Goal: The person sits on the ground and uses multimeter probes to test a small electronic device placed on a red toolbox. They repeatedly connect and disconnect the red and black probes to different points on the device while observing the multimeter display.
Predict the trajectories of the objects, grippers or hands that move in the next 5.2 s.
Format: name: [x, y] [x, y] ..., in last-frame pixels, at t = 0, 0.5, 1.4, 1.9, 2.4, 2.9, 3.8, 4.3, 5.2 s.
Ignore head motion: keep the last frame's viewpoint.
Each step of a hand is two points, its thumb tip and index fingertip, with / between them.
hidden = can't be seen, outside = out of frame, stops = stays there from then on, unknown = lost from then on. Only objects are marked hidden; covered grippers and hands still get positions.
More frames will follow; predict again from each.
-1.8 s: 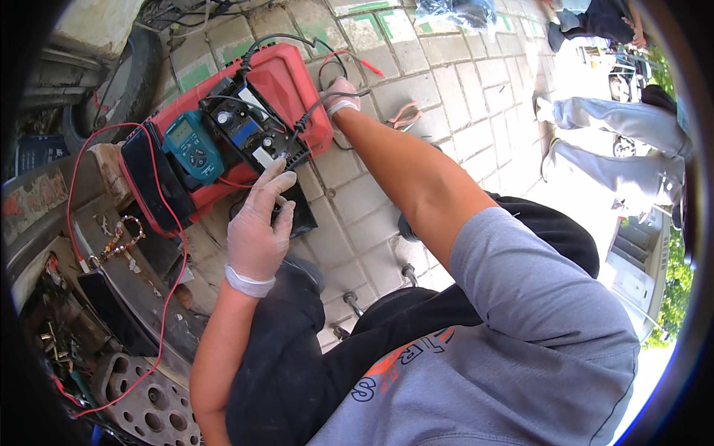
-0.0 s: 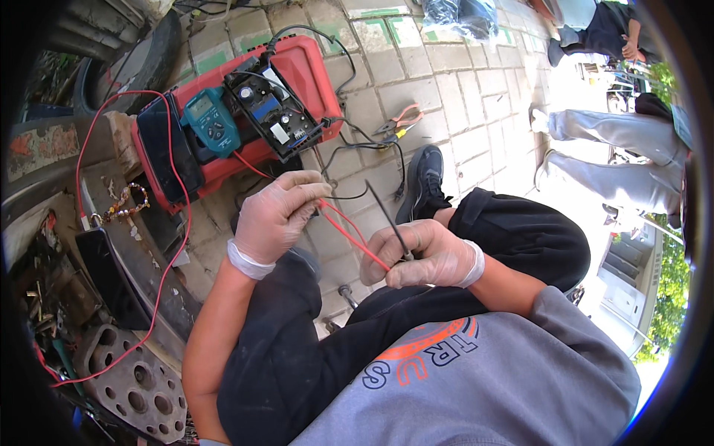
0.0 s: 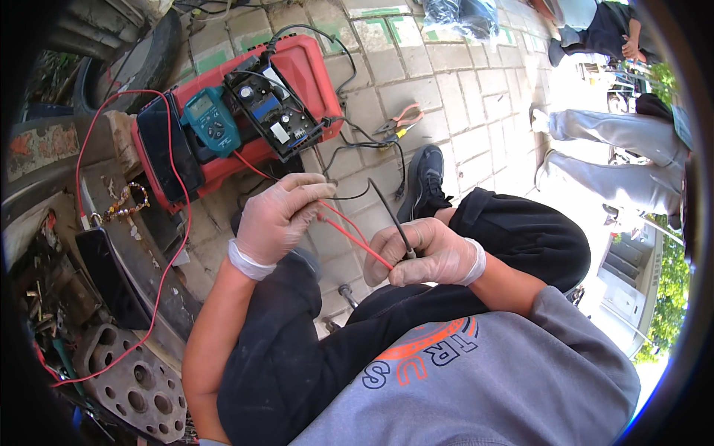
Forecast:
red multimeter probe: [386, 264] [339, 226] [379, 200] [375, 210] [373, 205] [379, 210] [393, 220] [393, 220] [337, 172]
black multimeter probe: [409, 253] [433, 215] [418, 198] [408, 211] [405, 187] [403, 166] [374, 181] [376, 180] [342, 128]
black cable with plug and blue wire end: hidden [427, 248] [326, 221] [323, 229] hidden hidden hidden hidden hidden
left hand: [316, 210]/[334, 182] [339, 236]/[351, 233] [337, 235]/[348, 205] [342, 234]/[359, 203] [344, 232]/[352, 211] [347, 233]/[355, 212] [358, 245]/[368, 219] [355, 242]/[364, 222] [309, 193]/[312, 178]
right hand: [389, 289]/[379, 282] [445, 200]/[418, 212] [372, 202]/[366, 196] [362, 221]/[355, 207] [392, 209]/[371, 202] [437, 142]/[407, 153] [371, 170]/[369, 174] [371, 169]/[367, 175] [323, 132]/[312, 113]

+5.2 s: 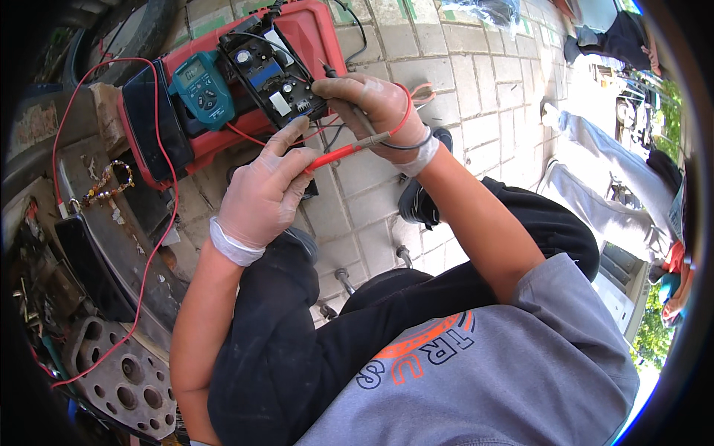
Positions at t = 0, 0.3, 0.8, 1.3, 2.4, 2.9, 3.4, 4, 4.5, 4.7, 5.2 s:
red multimeter probe: [344, 152] [344, 151] [347, 145] [352, 145] [354, 165] [352, 145] [347, 133] [343, 136] stops
black multimeter probe: [351, 103] [345, 117] [337, 111] [337, 111] [355, 91] [381, 127] [374, 107] [365, 105] [363, 95] [361, 99] [360, 105]
left hand: [310, 174]/[315, 157] [309, 174]/[313, 158] [308, 166]/[311, 153] [307, 168]/[310, 152] [310, 167]/[318, 152] [314, 164]/[321, 138] [311, 166]/[317, 132] [311, 168]/[316, 136] [308, 169]/[315, 130] [307, 169]/[314, 129] [303, 169]/[310, 141]
right hand: [329, 105]/[319, 84] [331, 103]/[310, 95] [314, 105]/[295, 89] [320, 94]/[298, 88] [331, 101]/[325, 94] [339, 161]/[327, 147] [328, 130]/[329, 138] [324, 136]/[328, 143] [322, 129]/[323, 136] [321, 128]/[322, 138] [332, 146]/[320, 135]

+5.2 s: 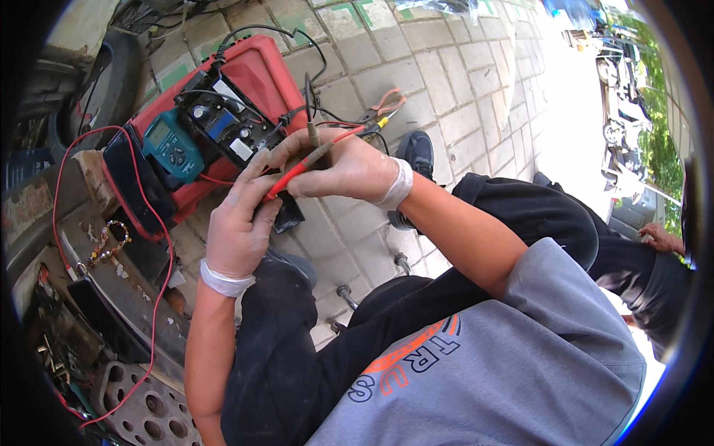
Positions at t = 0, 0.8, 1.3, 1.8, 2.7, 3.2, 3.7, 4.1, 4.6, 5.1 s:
black multimeter probe: [312, 136] [314, 126] [303, 114] [299, 112] [290, 103] [285, 98] [254, 95] [281, 108] [291, 92] [307, 74]
right hand: [292, 183]/[281, 172] [286, 143]/[282, 127] [279, 140]/[278, 128] [279, 137]/[280, 126] [270, 144]/[274, 136] [274, 138]/[274, 127] [260, 133]/[272, 126] [269, 143]/[273, 133] [269, 126]/[269, 115] [280, 99]/[277, 95]

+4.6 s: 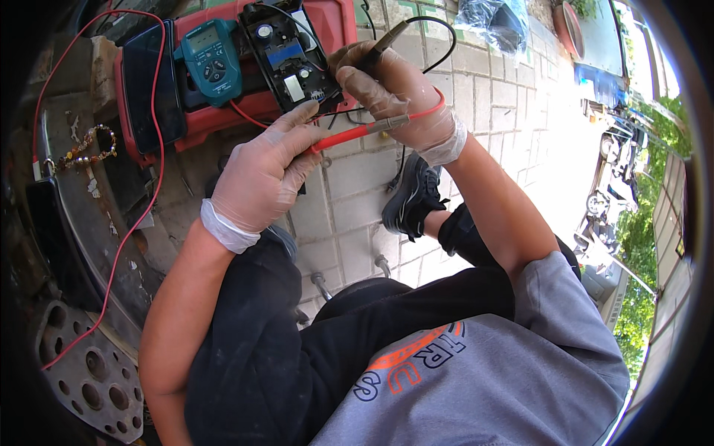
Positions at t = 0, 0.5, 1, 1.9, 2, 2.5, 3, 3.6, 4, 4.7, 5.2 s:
red multimeter probe: [358, 132] [356, 130] [365, 133] [364, 133] [365, 135] [372, 143] [375, 131] [371, 126] [372, 125] stops
black multimeter probe: [374, 54] [400, 44] [369, 65] [348, 59] [346, 59] [353, 55] [369, 57] [350, 50] [342, 51] [357, 73] [347, 71]
right hand: [339, 76]/[336, 67] [366, 55]/[355, 51] [332, 87]/[332, 74] [318, 89]/[323, 74] [318, 90]/[323, 76] [317, 90]/[324, 76] [331, 84]/[333, 74] [314, 82]/[322, 71] [312, 84]/[323, 73] [324, 98]/[327, 87] [315, 97]/[322, 86]

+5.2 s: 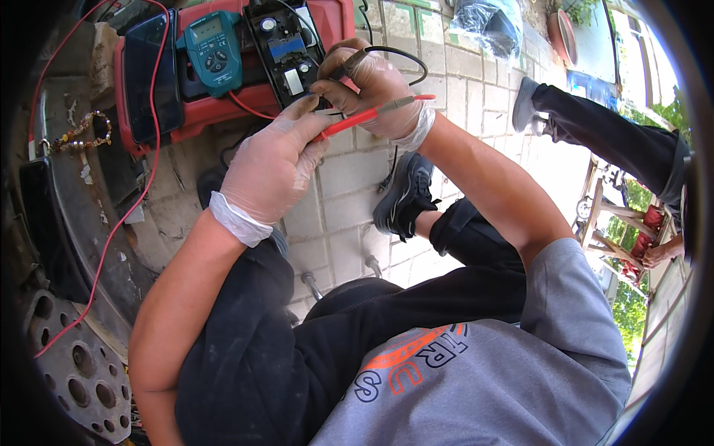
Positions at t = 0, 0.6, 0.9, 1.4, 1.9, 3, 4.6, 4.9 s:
red multimeter probe: [365, 116] [359, 154] [350, 162] [348, 177] [331, 120] stops
black multimeter probe: [346, 67] [382, 65] [399, 119] [366, 160] [391, 198] hidden [364, 55] [369, 58]
black cable with plug and blue wire end: hidden [307, 170] [297, 179] [292, 160] hidden [314, 148] [271, 98] [272, 98]
left hand: [323, 142]/[328, 119] [318, 176]/[324, 158] [318, 181]/[326, 162] [319, 163]/[312, 164] [300, 106]/[307, 87] [328, 115]/[333, 112] [302, 91]/[279, 91] [304, 92]/[278, 91]
right hand: [313, 91]/[320, 81] [338, 78]/[339, 68] [369, 128]/[356, 121] [351, 164]/[348, 172] [381, 164]/[364, 191] [351, 109]/[335, 115] [332, 67]/[333, 59] [344, 58]/[339, 67]

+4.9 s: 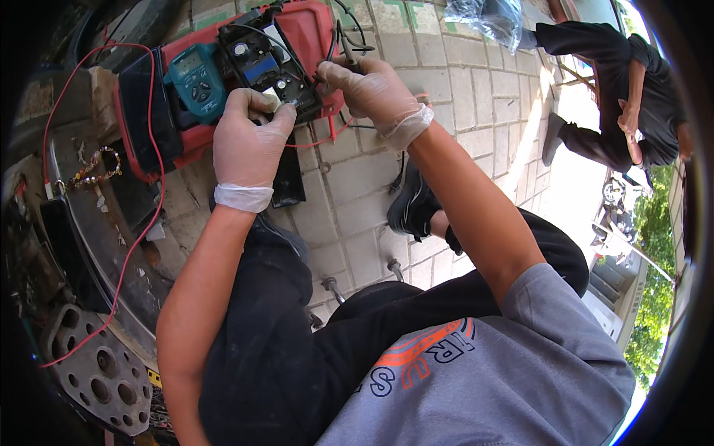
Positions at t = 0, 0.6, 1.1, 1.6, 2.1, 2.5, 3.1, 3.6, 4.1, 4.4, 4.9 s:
black multimeter probe: [350, 62] [332, 65] [320, 66] [318, 67] [329, 75] [339, 153] [352, 121] [341, 135] [340, 119] [327, 88] [313, 78]
black cable with plug and blue wire end: [260, 117] [266, 116] [267, 115] [267, 115] [273, 135] [300, 169] stops
left hand: [289, 106]/[266, 109] [291, 110]/[268, 110] [294, 108]/[268, 110] [294, 107]/[270, 109] [298, 122]/[287, 111] [313, 135]/[316, 130] [305, 148]/[299, 132] [303, 147]/[299, 132] stops
right hand: [324, 67]/[323, 76] [302, 99]/[308, 87] [298, 95]/[303, 82] [298, 99]/[302, 84] [329, 74]/[317, 59] [339, 150]/[336, 135] [316, 128]/[308, 118] [304, 147]/[301, 124] [301, 139]/[301, 125] [295, 120]/[297, 120] [293, 111]/[301, 113]

